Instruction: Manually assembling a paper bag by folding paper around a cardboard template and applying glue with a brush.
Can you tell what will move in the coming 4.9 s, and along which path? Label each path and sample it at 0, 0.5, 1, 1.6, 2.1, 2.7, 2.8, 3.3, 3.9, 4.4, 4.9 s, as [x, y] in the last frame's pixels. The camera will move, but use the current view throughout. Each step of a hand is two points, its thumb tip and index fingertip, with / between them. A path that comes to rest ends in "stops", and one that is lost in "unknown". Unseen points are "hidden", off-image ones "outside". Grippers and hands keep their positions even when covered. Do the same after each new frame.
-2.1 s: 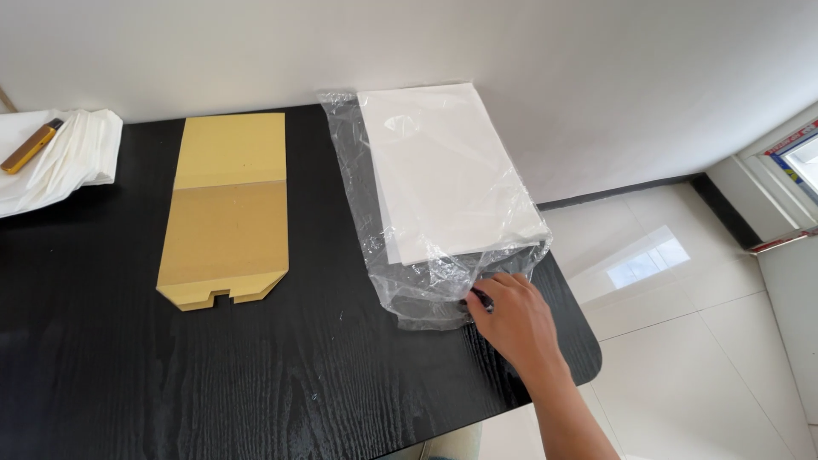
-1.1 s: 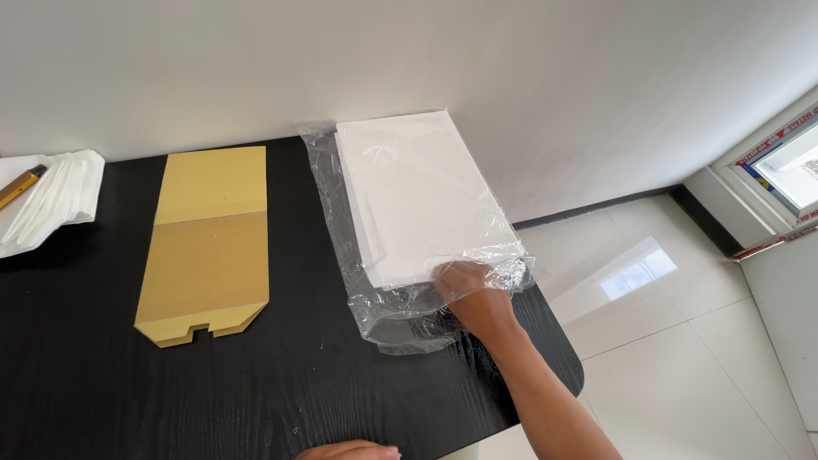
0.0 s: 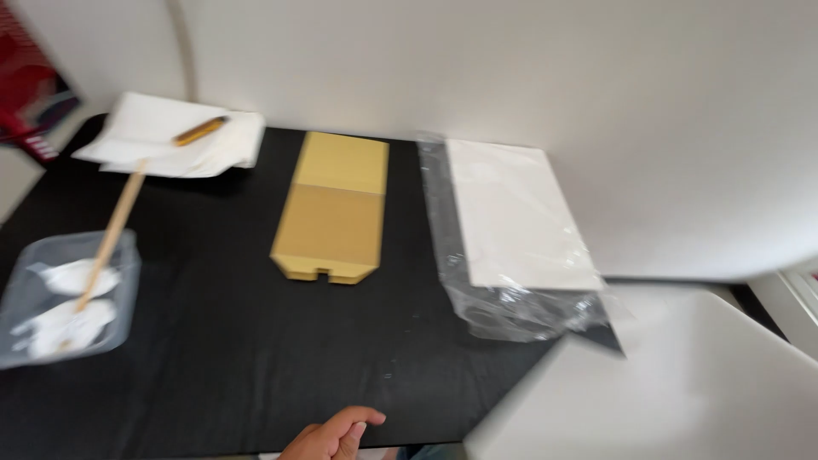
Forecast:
white paper sheet: hidden hidden [312, 388] [312, 367] [309, 378] [284, 394] [272, 398] [266, 395] [287, 373] [262, 392] [278, 408]
yellow-brown cardboard template: [335, 204] [335, 204] [335, 204] [335, 204] [335, 204] [335, 204] [335, 204] [335, 204] [335, 204] [364, 221] [326, 252]
left hand: [364, 425]/[382, 422] [237, 450]/[256, 419] [180, 401]/[171, 365] [208, 416]/[213, 380] [200, 422]/[212, 396] [169, 432]/[171, 379] [167, 417]/[168, 361] [175, 405]/[159, 345] [185, 386]/[199, 360] [159, 429]/[177, 393] [194, 351]/[215, 334]

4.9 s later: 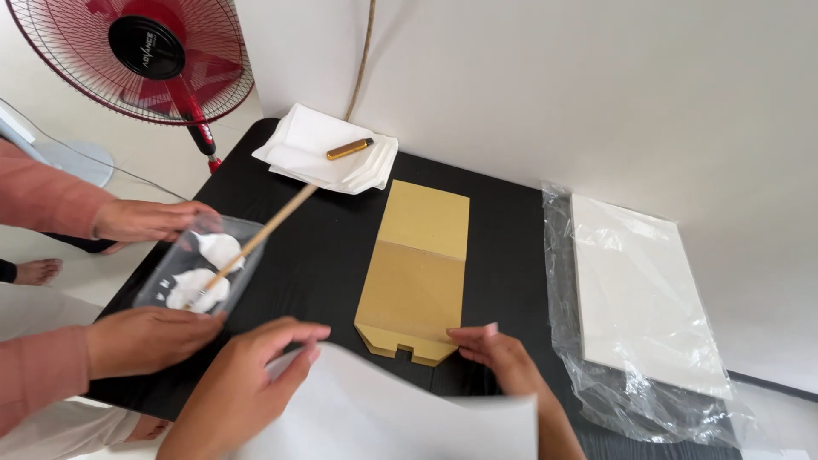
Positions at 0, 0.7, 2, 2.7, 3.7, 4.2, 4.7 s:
white paper sheet: [383, 424] [260, 410] [372, 356] [393, 338] [342, 368] [345, 368] [350, 366]
yellow-brown cardboard template: [417, 267] [419, 267] [411, 253] [441, 255] [372, 267] [367, 274] [369, 277]
left hand: [315, 353]/[331, 338] [280, 334]/[287, 333] [349, 260]/[354, 243] [382, 251]/[393, 226] [338, 266]/[345, 263] [328, 273]/[335, 264] [329, 275]/[339, 266]
right hand: [485, 329]/[450, 336] [421, 363]/[427, 336] [415, 330]/[425, 318] [483, 332]/[485, 306] [504, 416]/[529, 374] [506, 392]/[560, 360] [537, 369]/[560, 349]

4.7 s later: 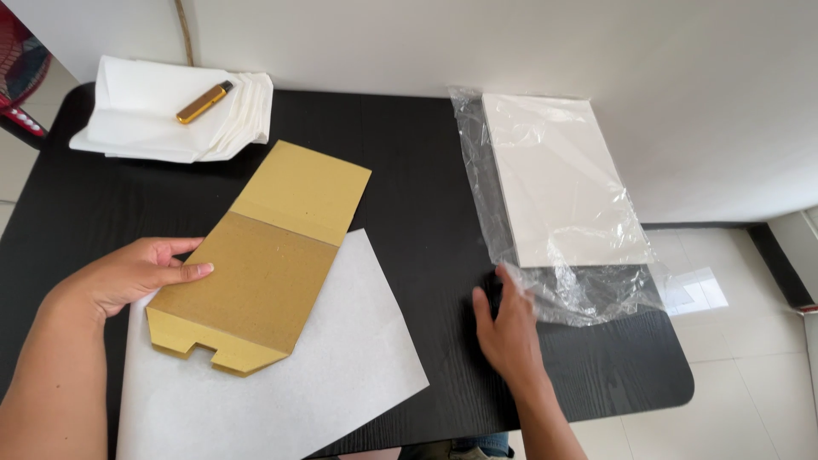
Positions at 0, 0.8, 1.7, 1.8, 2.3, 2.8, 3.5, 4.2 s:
white paper sheet: [268, 360] [282, 351] [310, 359] [320, 361] [331, 378] [357, 389] [358, 363] [376, 314]
yellow-brown cardboard template: [274, 250] [288, 231] [314, 232] [318, 236] [335, 244] [371, 254] [373, 253] [372, 261]
left hand: [211, 267]/[228, 250] [228, 246]/[248, 237] [256, 247]/[273, 238] [257, 248]/[277, 238] [279, 270]/[295, 254] [308, 301]/[310, 254] [301, 279]/[308, 248] [306, 241]/[314, 218]
right hand: [474, 296]/[494, 268] [458, 350]/[470, 303] [501, 322]/[489, 331] [487, 311]/[469, 316] [466, 322]/[464, 299] [481, 386]/[480, 380] [374, 361]/[365, 336] [384, 363]/[371, 358]

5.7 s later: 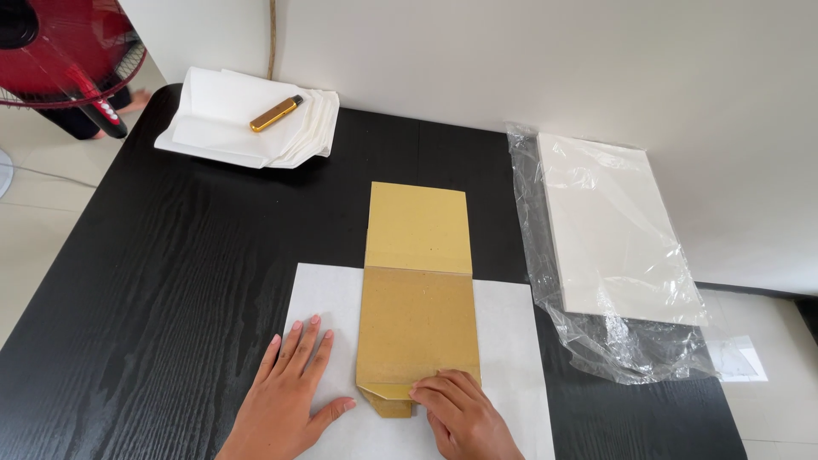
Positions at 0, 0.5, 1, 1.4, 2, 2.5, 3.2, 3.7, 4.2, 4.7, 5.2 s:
left hand: [353, 400]/[329, 333] [353, 400]/[330, 333] [370, 385]/[350, 327] [386, 387]/[367, 330] [381, 389]/[367, 334] [382, 388]/[368, 332] [281, 381]/[291, 359] [334, 387]/[309, 337] [386, 391]/[362, 334] [359, 397]/[343, 345] [364, 400]/[353, 349]
right hand: [432, 399]/[415, 393] [429, 404]/[414, 402] [412, 415]/[408, 404] [515, 404]/[551, 384] [538, 381]/[532, 390] [598, 407]/[607, 399] [528, 289]/[499, 265] [516, 333]/[523, 303] [572, 312]/[591, 298] [571, 296]/[577, 285] [556, 343]/[574, 320]

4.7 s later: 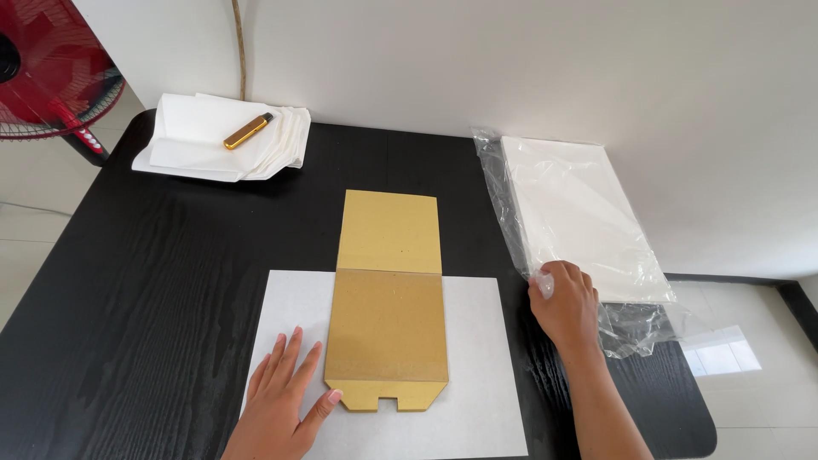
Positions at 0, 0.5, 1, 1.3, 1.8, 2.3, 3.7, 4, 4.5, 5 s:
white paper sheet: [383, 362] [383, 362] [383, 362] [383, 362] [380, 356] [383, 355] [367, 368] [383, 367] stops
left hand: [335, 389]/[319, 341] [338, 390]/[327, 343] [385, 373]/[361, 324] [378, 379]/[354, 327] [378, 383]/[354, 329] [378, 382]/[354, 329] [398, 407]/[351, 331] [387, 390]/[352, 331] [393, 397]/[353, 331] [373, 379]/[354, 331]
right hand: [536, 281]/[542, 270] [519, 322]/[534, 300] [499, 381]/[518, 369] [527, 406]/[532, 384] [563, 434]/[545, 417] [519, 412]/[508, 406] [474, 348]/[451, 338] [516, 287]/[471, 277] [491, 292]/[488, 295] [499, 273]/[455, 284]

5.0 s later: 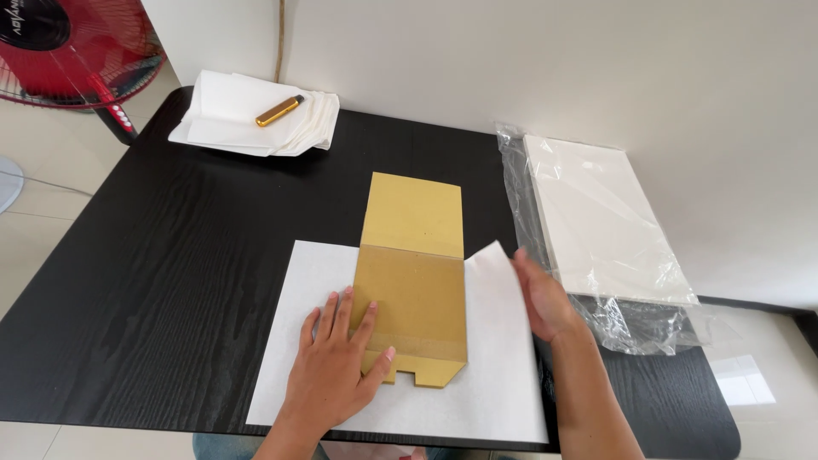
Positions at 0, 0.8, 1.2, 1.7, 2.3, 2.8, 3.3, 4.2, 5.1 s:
white paper sheet: [403, 337] [386, 337] [384, 337] [381, 339] [379, 341] [378, 340] [378, 339] [379, 332] [383, 341]
left hand: [391, 351]/[374, 304] [393, 354]/[374, 305] [393, 355]/[374, 305] [389, 363]/[372, 313] [386, 366]/[373, 315] [387, 366]/[375, 314] [379, 318]/[367, 274] [450, 283]/[462, 262] [454, 308]/[466, 269]
right hand: [522, 253]/[476, 265] [436, 299]/[446, 262] [431, 295]/[443, 262] [430, 297]/[442, 262] [421, 302]/[439, 262] [405, 312]/[439, 269] [398, 313]/[440, 266] [387, 332]/[430, 269] [434, 415]/[437, 390]

